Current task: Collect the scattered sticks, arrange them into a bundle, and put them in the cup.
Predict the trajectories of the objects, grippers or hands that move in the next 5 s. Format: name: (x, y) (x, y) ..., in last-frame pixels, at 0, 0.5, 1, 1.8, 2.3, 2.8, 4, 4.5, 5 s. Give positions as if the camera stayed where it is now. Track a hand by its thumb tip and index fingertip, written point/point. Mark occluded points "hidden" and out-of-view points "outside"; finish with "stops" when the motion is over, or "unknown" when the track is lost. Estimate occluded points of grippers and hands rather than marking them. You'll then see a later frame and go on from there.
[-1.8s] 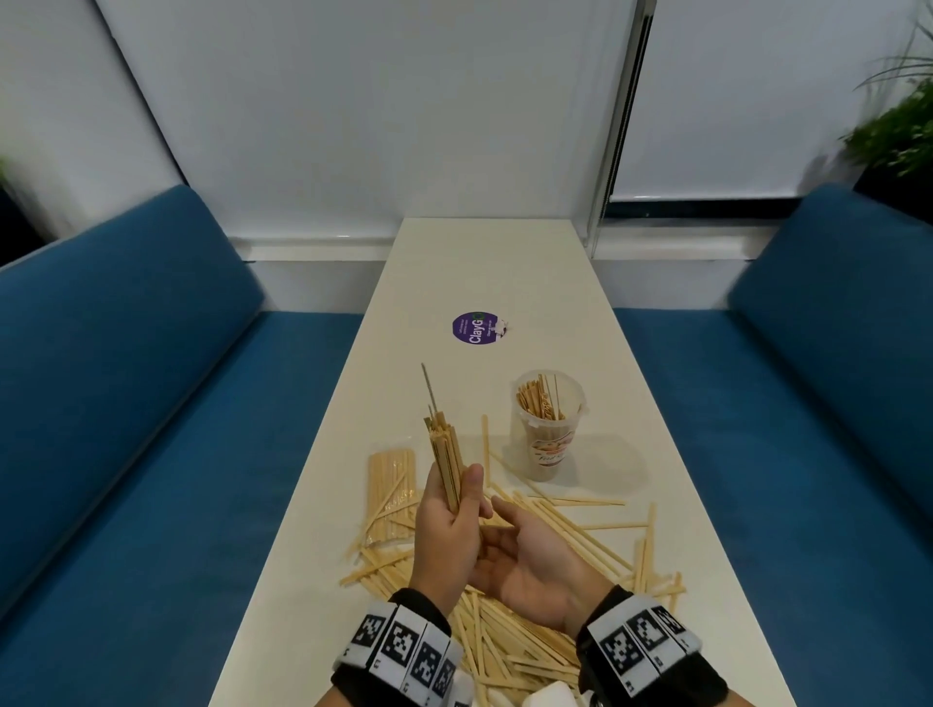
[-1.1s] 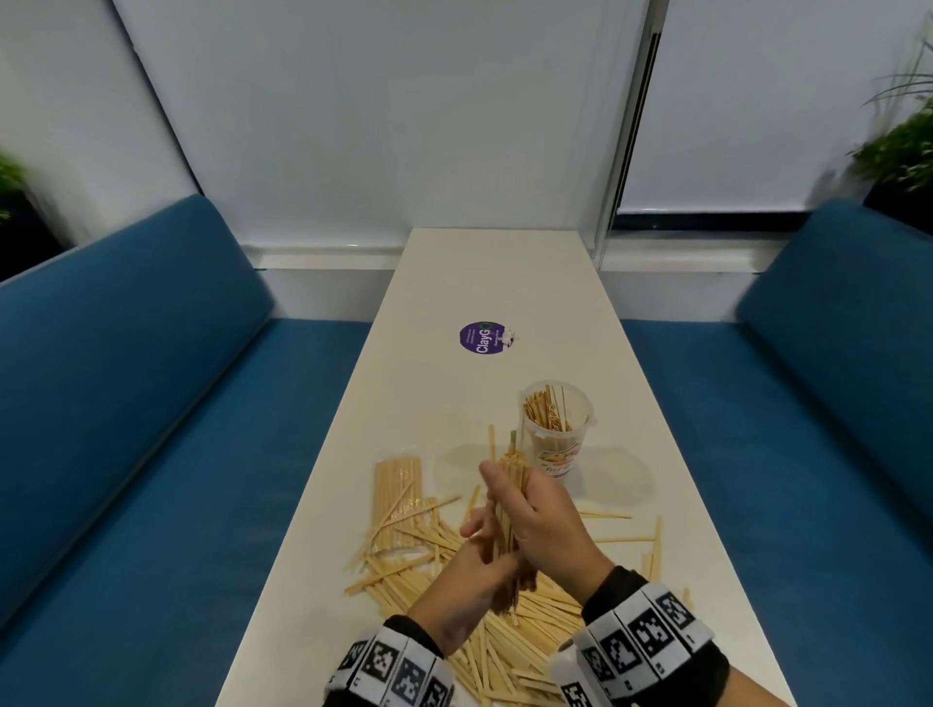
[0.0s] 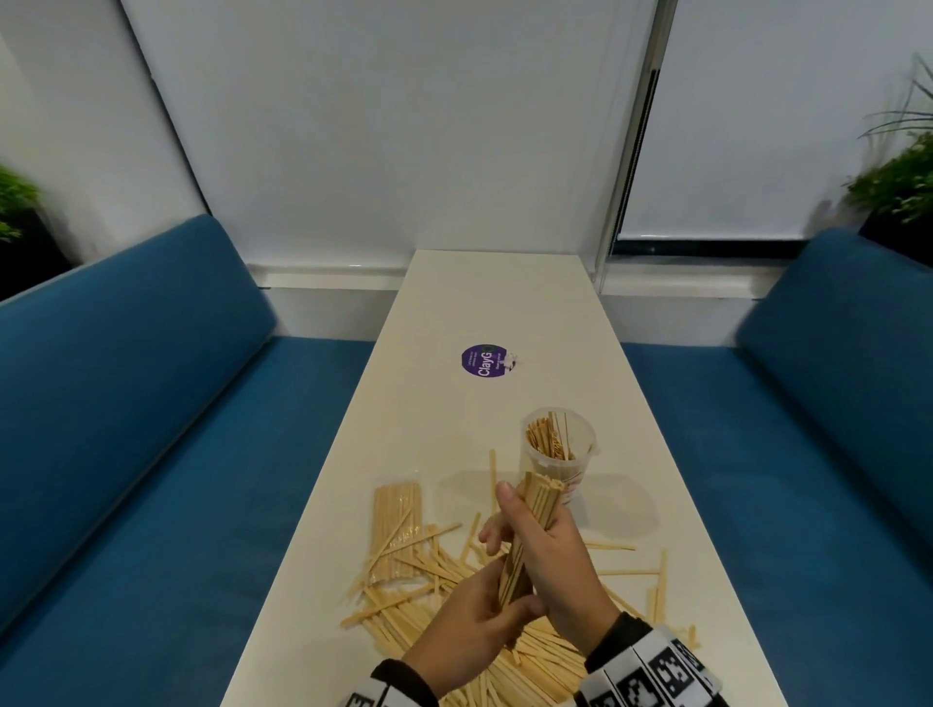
bundle of wooden sticks: hidden hidden hidden hidden hidden hidden (524, 549) (535, 506) (535, 507)
pile of loose wooden sticks: (513, 663) (513, 663) (513, 663) (513, 663) (513, 663) (496, 650) (506, 661) (520, 679) (520, 679)
right hand: (499, 490)/(496, 528) (518, 497)/(532, 507) unknown

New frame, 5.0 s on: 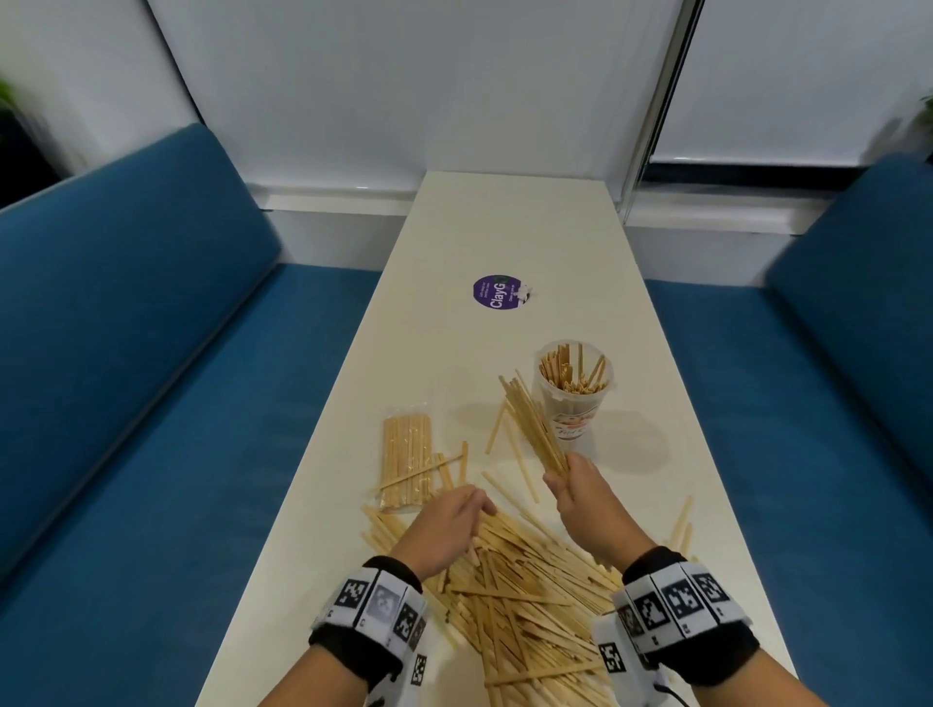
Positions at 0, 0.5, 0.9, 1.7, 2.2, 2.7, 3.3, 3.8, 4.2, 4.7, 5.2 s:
bundle of wooden sticks: (545, 440) (475, 461) (451, 470) (466, 429) (531, 484) (478, 550) (454, 556) (475, 545) (472, 532) (516, 510) (484, 480)
handful of wooden sticks: hidden hidden hidden hidden hidden hidden (560, 561) (592, 523) (610, 507) (527, 472) hidden
left hand: (482, 487)/(496, 511) (500, 459)/(514, 477) (441, 452)/(468, 462) (488, 445)/(493, 438) (560, 495)/(549, 510) (509, 516)/(504, 541) (477, 512)/(479, 535) (516, 506)/(506, 521) (514, 499)/(495, 512) (563, 481)/(552, 496) (499, 454)/(511, 472)
right hand: (542, 468)/(545, 469) (485, 519)/(500, 473) (473, 495)/(462, 470) (494, 457)/(459, 475) (511, 410)/(502, 398) (601, 536)/(606, 528) (573, 571)/(577, 570) (606, 542)/(605, 547) (621, 528)/(616, 529) (552, 499)/(541, 504) (520, 506)/(518, 489)

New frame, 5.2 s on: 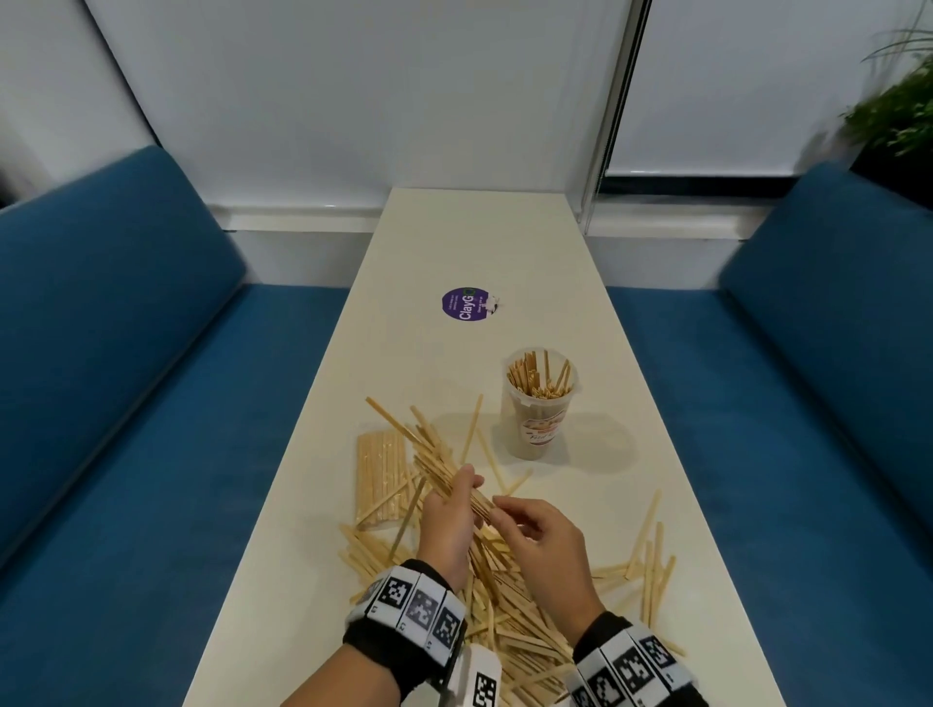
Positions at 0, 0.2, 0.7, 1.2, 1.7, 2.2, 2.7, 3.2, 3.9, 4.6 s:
bundle of wooden sticks: (458, 488) (461, 481) (472, 455) (472, 472) (472, 490) (478, 504) (507, 528) (460, 471) (452, 436) (522, 478)
left hand: (471, 462)/(484, 479) (470, 449)/(483, 473) (499, 450)/(498, 482) (503, 509)/(503, 494) (488, 458)/(499, 489) (491, 466)/(515, 488) (539, 502)/(526, 526) (474, 427)/(482, 464) (482, 438)/(482, 447) (545, 494)/(544, 487)
right hand: (494, 511)/(490, 495) (513, 500)/(503, 504) (504, 488)/(469, 508) (464, 493)/(460, 487) (514, 460)/(536, 436) (504, 479)/(479, 475) (466, 380)/(459, 353) (528, 407)/(514, 417) (491, 457)/(444, 484) (492, 415)/(496, 450)

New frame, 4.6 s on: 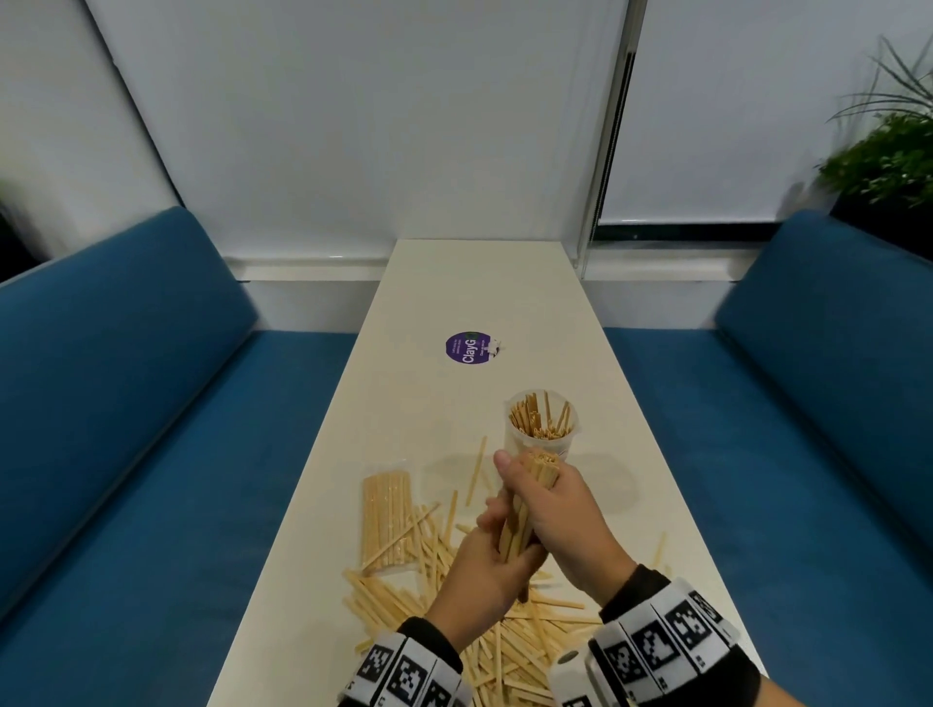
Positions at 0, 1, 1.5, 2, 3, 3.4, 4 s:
left hand: (547, 533)/(545, 527) (541, 548)/(533, 533) (523, 570)/(511, 575) unknown
right hand: (493, 456)/(498, 490) (509, 439)/(509, 469) (496, 485)/(511, 497) unknown

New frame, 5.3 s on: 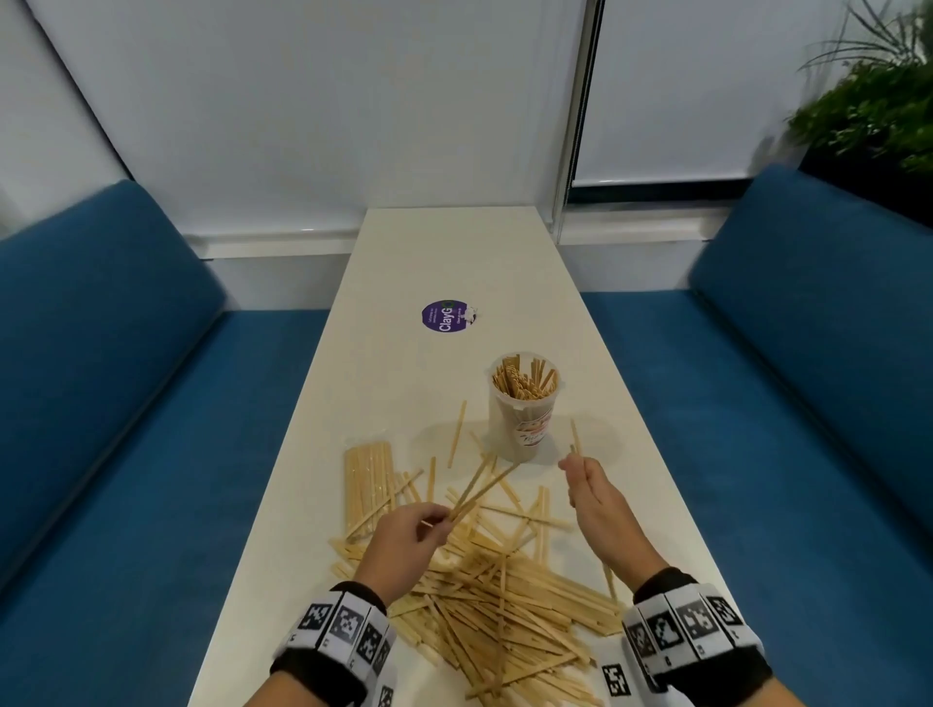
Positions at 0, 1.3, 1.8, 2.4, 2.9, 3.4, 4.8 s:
thin bundle of wooden sticks: hidden hidden (535, 547) (522, 503) (509, 495) (513, 495) (463, 529)
pile of loose wooden sticks: (484, 590) (465, 598) (474, 597) stops
left hand: (449, 517)/(455, 511) (417, 591)/(430, 556) (431, 573)/(436, 569) (450, 494)/(468, 502) (489, 497)/(500, 520) (497, 509)/(511, 508) (426, 464)/(442, 456)
right hand: (566, 456)/(554, 469) (499, 597)/(511, 583) (540, 544)/(530, 548) (522, 464)/(507, 467) (481, 451)/(490, 482) (486, 463)/(481, 479) (437, 493)/(433, 529)

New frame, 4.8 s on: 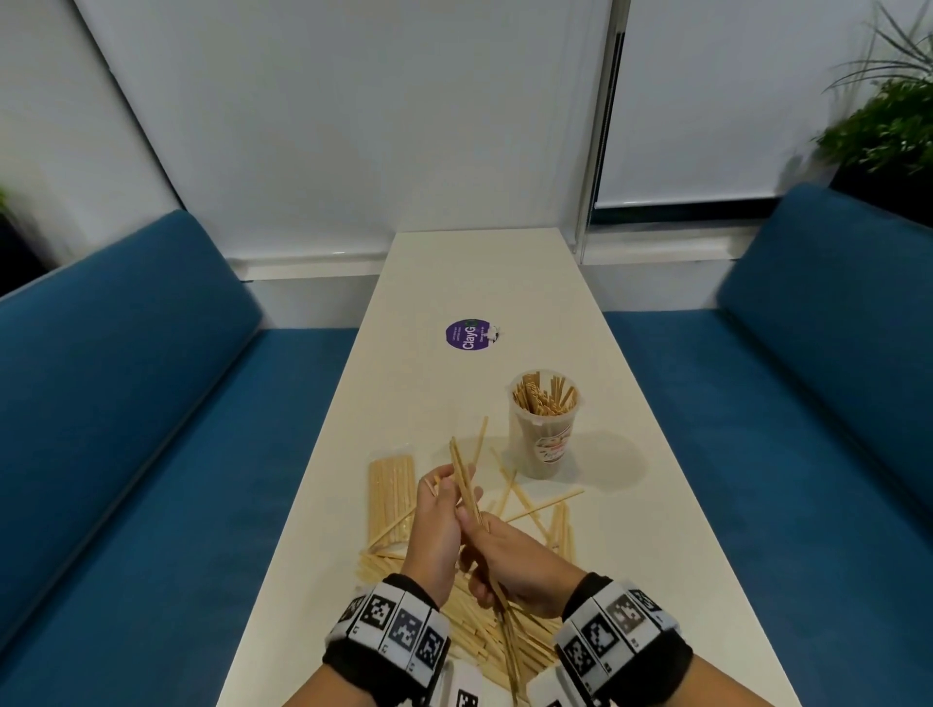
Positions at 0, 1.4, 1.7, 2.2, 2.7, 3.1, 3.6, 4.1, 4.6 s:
thin bundle of wooden sticks: (481, 539) (467, 520) (436, 499) (416, 463) (407, 551) (442, 557) (446, 557) (465, 533) (501, 547)
left hand: (446, 475)/(462, 468) (459, 482)/(461, 480) (423, 464)/(423, 454) (436, 453)/(445, 448) (416, 529)/(424, 547) (454, 543)/(456, 562) (464, 537)/(465, 555) (490, 499)/(488, 522) (520, 506)/(537, 536)
right hand: (456, 503)/(452, 538) (479, 493)/(477, 503) (505, 486)/(501, 521) (482, 496)/(462, 531) (546, 563)/(584, 556) (545, 573)/(551, 580) (533, 568)/(548, 585) (520, 496)/(515, 515) (509, 471)/(501, 491)

